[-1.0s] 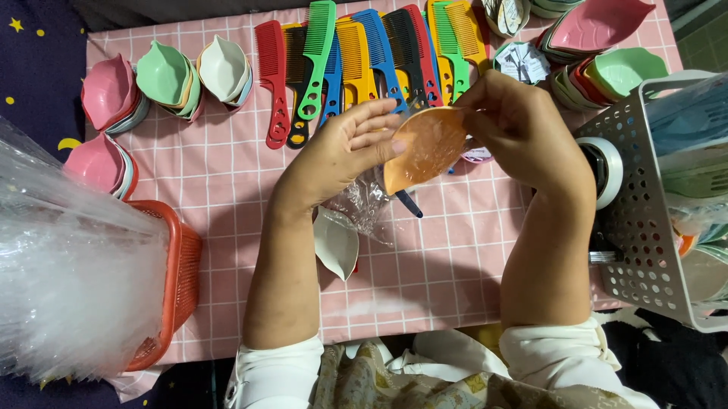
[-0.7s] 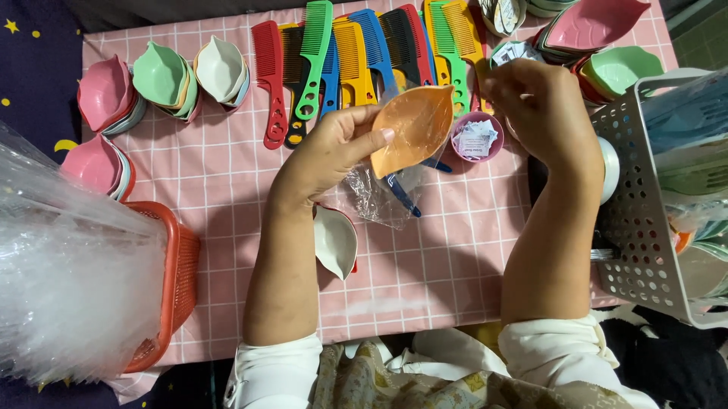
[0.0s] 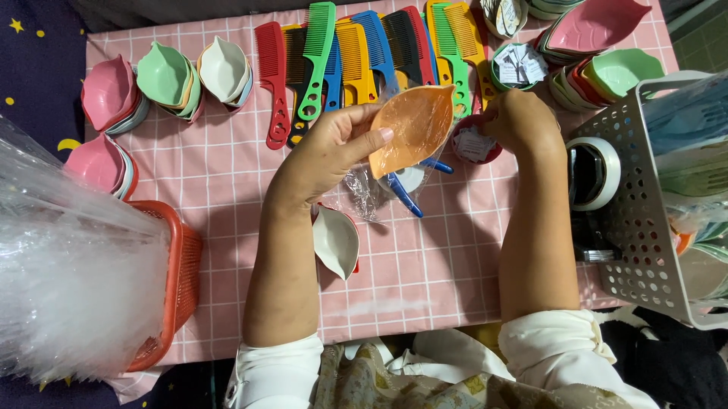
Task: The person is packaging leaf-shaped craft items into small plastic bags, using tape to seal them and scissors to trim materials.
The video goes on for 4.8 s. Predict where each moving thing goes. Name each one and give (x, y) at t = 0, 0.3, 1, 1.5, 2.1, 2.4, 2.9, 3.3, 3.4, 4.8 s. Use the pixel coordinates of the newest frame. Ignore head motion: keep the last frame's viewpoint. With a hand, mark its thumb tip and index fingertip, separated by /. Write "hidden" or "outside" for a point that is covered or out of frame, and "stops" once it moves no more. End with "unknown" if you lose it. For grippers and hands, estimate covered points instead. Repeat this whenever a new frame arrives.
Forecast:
orange leaf-shaped dish in clear plastic bag: (412, 130) (413, 131) (411, 131) (414, 131) (431, 148) (426, 147) (429, 133) (419, 153) (417, 149) (428, 139)
small white printed label card: hidden hidden hidden (520, 77) (460, 97) (463, 125) (432, 131) (421, 150) stops
left hand: (398, 131)/(409, 112) (397, 131)/(407, 112) (394, 132)/(406, 111) (396, 134)/(409, 116) (417, 150)/(428, 133) (414, 144)/(426, 133) (414, 131)/(428, 118) (415, 130)/(432, 110) (414, 127)/(430, 107) (397, 101)/(410, 84)
right hand: (480, 129)/(483, 122) (478, 134)/(475, 127) (482, 129)/(486, 125) (541, 77)/(542, 66) (480, 84)/(476, 78) (485, 106)/(471, 101) (466, 102)/(462, 83) (442, 114)/(436, 98) (444, 114)/(444, 96) (447, 93)/(455, 89)

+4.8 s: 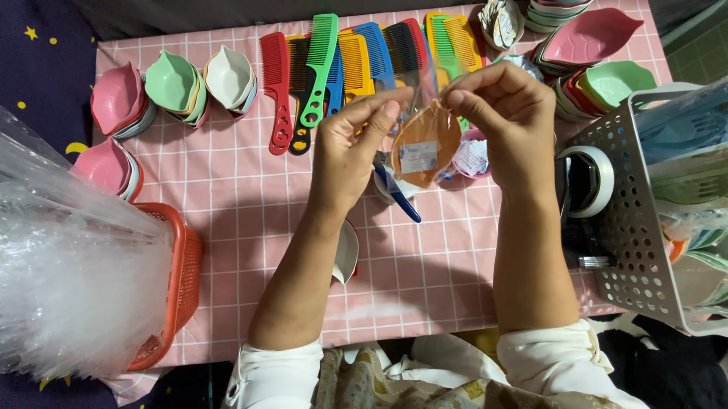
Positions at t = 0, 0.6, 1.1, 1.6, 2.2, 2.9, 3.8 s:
orange leaf-shaped dish in clear plastic bag: (425, 145) (419, 155) (413, 158) (411, 157) (415, 158) (408, 161) (409, 159)
small white printed label card: (417, 157) (411, 171) (400, 165) (402, 159) (402, 165) stops
left hand: (396, 109)/(408, 94) (380, 106)/(383, 98) (395, 112)/(396, 102) (381, 116)/(379, 113) (396, 124)/(393, 109) (382, 116)/(381, 110) (388, 123)/(385, 116)
right hand: (443, 102)/(451, 98) (459, 92)/(455, 89) (420, 120)/(431, 110) (403, 136)/(414, 125) (415, 125)/(434, 85) (396, 120)/(390, 110) (407, 116)/(407, 95)

